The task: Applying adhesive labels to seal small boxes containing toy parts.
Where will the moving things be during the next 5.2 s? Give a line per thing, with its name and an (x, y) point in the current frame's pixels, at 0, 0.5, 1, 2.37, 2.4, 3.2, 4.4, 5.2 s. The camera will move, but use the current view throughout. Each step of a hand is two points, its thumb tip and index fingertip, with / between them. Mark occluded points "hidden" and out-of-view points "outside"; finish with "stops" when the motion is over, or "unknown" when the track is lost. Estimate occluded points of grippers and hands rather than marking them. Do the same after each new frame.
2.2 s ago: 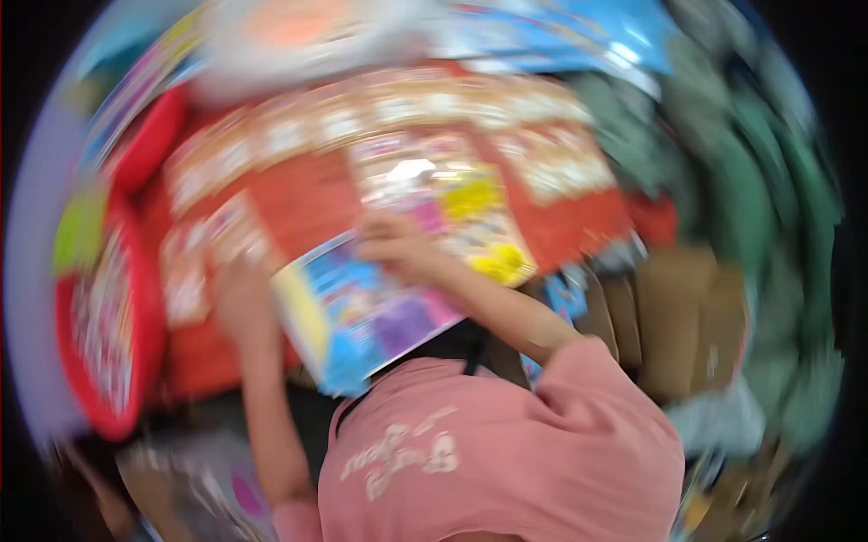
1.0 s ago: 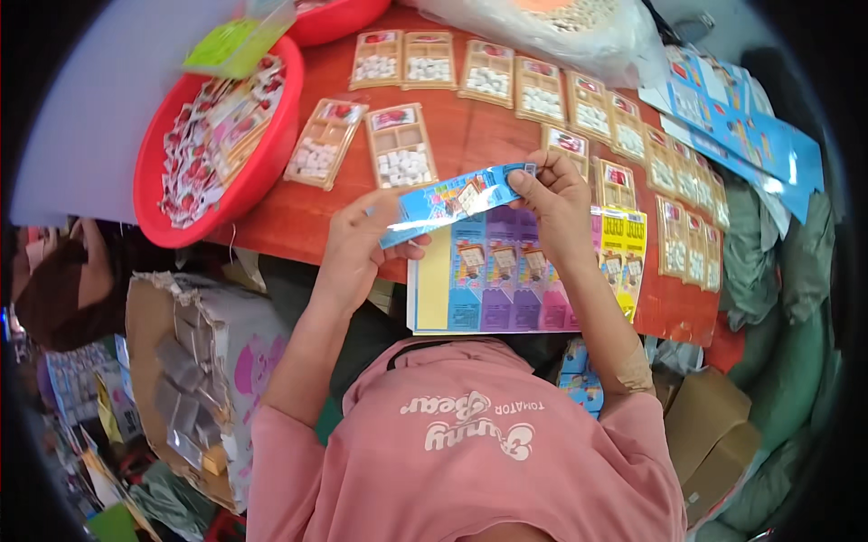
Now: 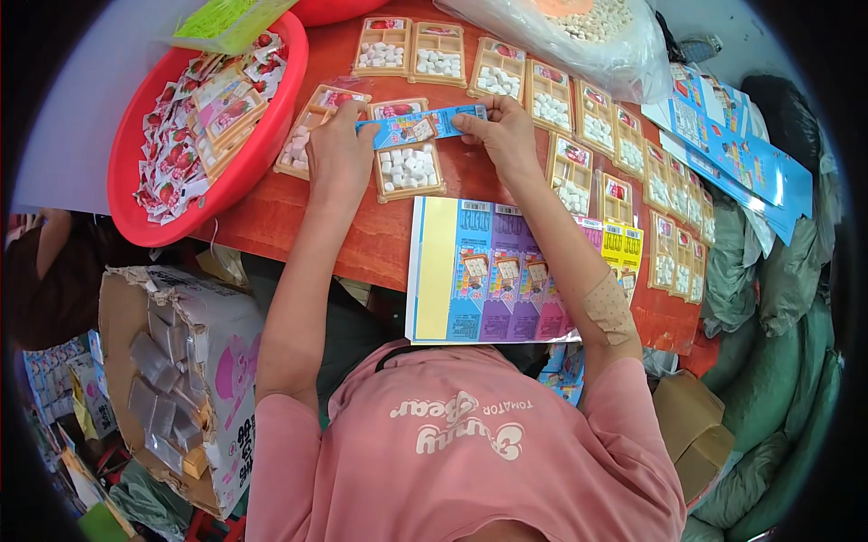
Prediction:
tan box of white pieces: (406, 149) (395, 173) (340, 260) (342, 271) (336, 274) (276, 315) (255, 313) (172, 146)
blue label strip: (420, 126) (398, 153) (342, 238) (349, 243) (347, 245) (274, 289) (261, 284) (158, 158)
left hand: (373, 126)/(357, 109) (359, 162)/(351, 157) (306, 269)/(301, 268) (326, 274)/(333, 267) (323, 279)/(329, 269) (279, 300)/(301, 299) (267, 299)/(301, 305) (112, 177)/(141, 155)
right hand: (455, 115)/(470, 106) (428, 135)/(445, 115) (365, 209)/(371, 182) (361, 213)/(368, 186) (360, 214)/(367, 187) (283, 291)/(291, 282) (283, 277)/(286, 252) (357, 212)/(362, 200)

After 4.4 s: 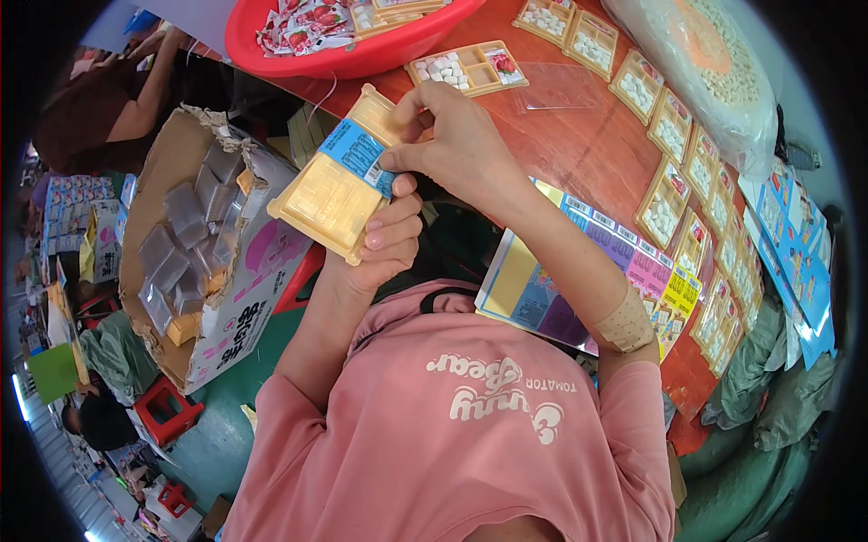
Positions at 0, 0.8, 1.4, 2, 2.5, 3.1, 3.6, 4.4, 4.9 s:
tan box of white pieces: (342, 176) (319, 2) stops
tan box of white pieces: (467, 70) (467, 70) (482, 76) (496, 143) (497, 143) (484, 137) (470, 131) stops
blue label strip: (359, 153) (299, 4) outside stops
blue label strip: (549, 269) (549, 269) (549, 269) (549, 269) (549, 269) (549, 269) (549, 269) (595, 305) (546, 192)
clear plastic lid: (557, 87) (557, 87) (535, 95) (503, 143) (495, 139) (484, 133) (473, 127) stops
left hand: (360, 169)/(399, 186) outside (453, 74)/(459, 53) (460, 112)/(450, 98) (474, 165)/(464, 134) (477, 182)/(470, 148) (540, 213)/(551, 183) (533, 191)/(534, 192) (435, 96)/(518, 137)
right hand: (386, 156)/(400, 135) (483, 132)/(491, 125) (535, 124)/(534, 62) (549, 150)/(494, 104) (535, 166)/(485, 130) (492, 142)/(500, 100) (580, 199)/(578, 188) (646, 302)/(658, 298) (636, 167)/(660, 155)

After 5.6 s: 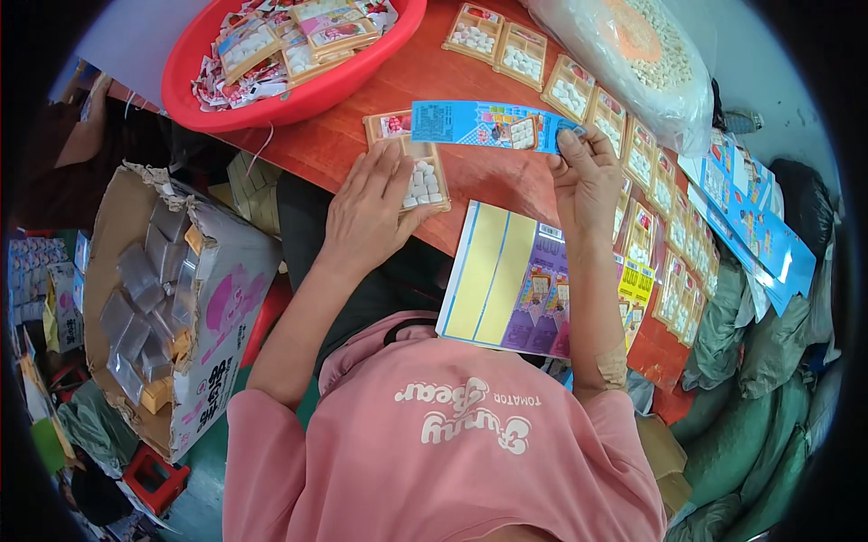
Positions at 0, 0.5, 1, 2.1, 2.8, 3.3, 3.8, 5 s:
tan box of white pieces: (408, 163) (401, 160) (401, 161) (400, 164) (400, 164) (369, 198) (377, 205) (361, 211)
blue label strip: (496, 127) (509, 128) (518, 125) (410, 137) (407, 147) (377, 181) (380, 185) (374, 196)
clear plastic lid: (408, 160) (401, 158) (401, 160) (400, 164) (400, 164) (369, 198) (377, 205) (361, 211)
left hand: (427, 212)/(408, 160) (417, 208)/(395, 171) (417, 206)/(394, 169) (357, 147)/(345, 136) (362, 162)/(346, 148) (326, 191)/(322, 191) (355, 198)/(355, 209) (326, 213)/(328, 209)
right hand: (567, 134)/(578, 128) (577, 136)/(585, 129) (569, 127)/(576, 120) (448, 119)/(474, 104) (440, 137)/(471, 115) (407, 177)/(430, 146) (407, 175)/(427, 144) (411, 174)/(425, 159)

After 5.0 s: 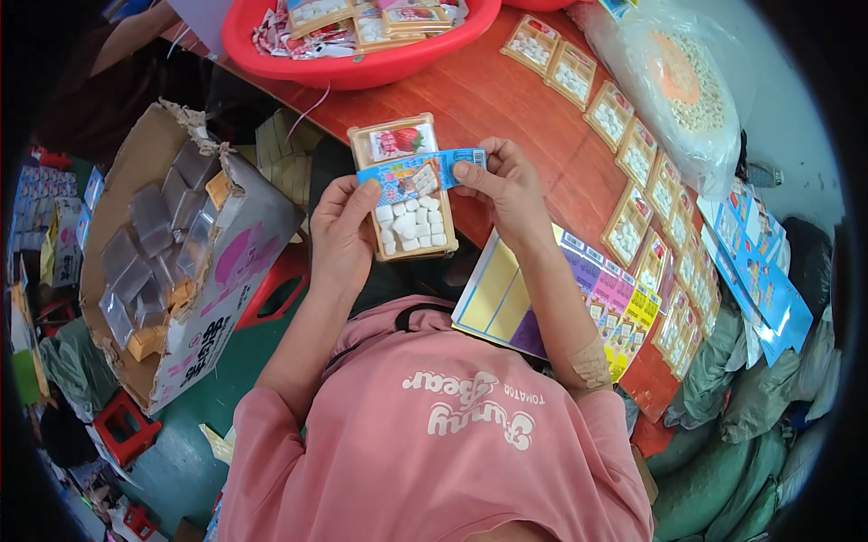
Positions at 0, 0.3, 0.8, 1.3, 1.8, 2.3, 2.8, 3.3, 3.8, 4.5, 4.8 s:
tan box of white pieces: (403, 187) (407, 175) (440, 176) (459, 184) (437, 180) (417, 161) (412, 170) (387, 183) (358, 175) (362, 175) (355, 150)
blue label strip: (418, 175) (413, 166) (452, 161) (465, 172) (459, 168) (446, 152) (424, 156) (389, 162) (372, 159) (374, 163) (362, 137)
clear plastic lid: (403, 187) (407, 175) (443, 176) (461, 184) (438, 180) (418, 161) (409, 171) hidden hidden hidden hidden
left hand: (369, 181)/(370, 179) (369, 178)/(369, 174) (399, 178)/(386, 165) (404, 179)/(384, 137) (395, 173)/(399, 158) (387, 157)/(390, 143) (371, 161)/(387, 149) (367, 160)/(405, 156) (351, 154)/(397, 156) (346, 147)/(407, 167) (343, 118)/(416, 134)
right hand: (459, 161)/(473, 150) (475, 151)/(488, 134) (469, 167)/(462, 162) (491, 173)/(478, 163) (468, 178)/(467, 159) (466, 169)/(461, 159) (470, 140)/(469, 142) (407, 160)/(417, 167) (393, 166)/(412, 175) (407, 171)/(438, 175) (455, 125)/(471, 147)

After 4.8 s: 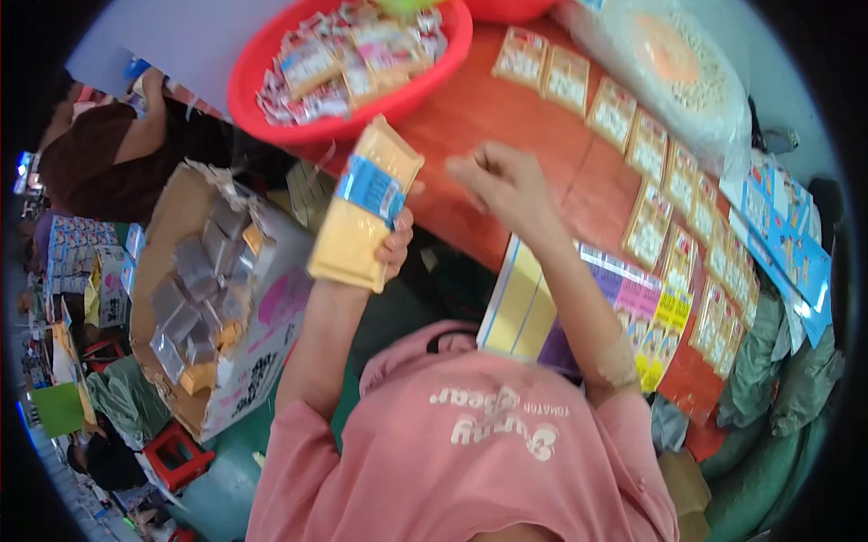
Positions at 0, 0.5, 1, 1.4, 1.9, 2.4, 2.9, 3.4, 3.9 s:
tan box of white pieces: (366, 203) (337, 40) (331, 58) stops
tan box of white pieces: (647, 226) (647, 226) (647, 226) (647, 226) (647, 226) (647, 226) (647, 226) (638, 225) (626, 280)
sheet of colorful labels: (583, 314) (583, 314) (583, 314) (585, 331) (578, 332) (536, 291) (480, 220) stops
blue label strip: (372, 190) (319, 26) (340, 36) stops
purple label strip: (571, 321) (571, 321) (571, 321) (571, 321) (571, 321) (575, 383) (609, 389) (604, 388) (622, 402)
left hand: (350, 175)/(418, 180) (293, 29)/(313, 25) (495, 162)/(491, 135) (559, 260)/(556, 243) (556, 255)/(549, 247) (470, 188)/(469, 183) (524, 143)/(536, 122) (642, 267)/(656, 218) (631, 326)/(646, 271)
right hand: (451, 167)/(470, 184) (482, 222)/(495, 238) (596, 286)/(601, 283) (603, 311)/(609, 305) (574, 279)/(573, 258) (617, 403)/(641, 401) (649, 372)/(666, 361) (643, 369)/(656, 365) (668, 386)/(675, 375)

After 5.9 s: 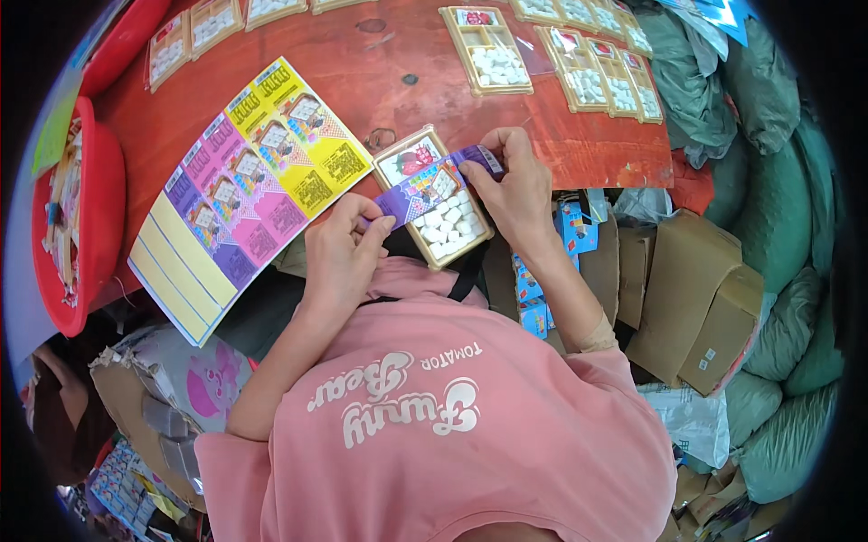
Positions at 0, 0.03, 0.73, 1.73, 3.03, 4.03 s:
tan box of white pieces: (433, 198) (433, 197) (434, 215) (305, 212) (54, 204) (61, 243)
sheet of colorful labels: (247, 192) (247, 192) (247, 192) (247, 192) (247, 192) (287, 208)
purple label strip: (431, 187) (430, 188) (441, 200) (307, 176) (56, 229) (60, 228)
left hand: (388, 219)/(376, 219) (390, 222)/(379, 223) (413, 225)/(419, 234) (305, 198)/(329, 213) (38, 252)/(52, 209) (193, 178)/(196, 184)
right hand: (466, 166)/(488, 146) (466, 165)/(487, 145) (457, 177)/(477, 154) (325, 178)/(330, 178) (289, 166)/(298, 155) (229, 182)/(205, 174)

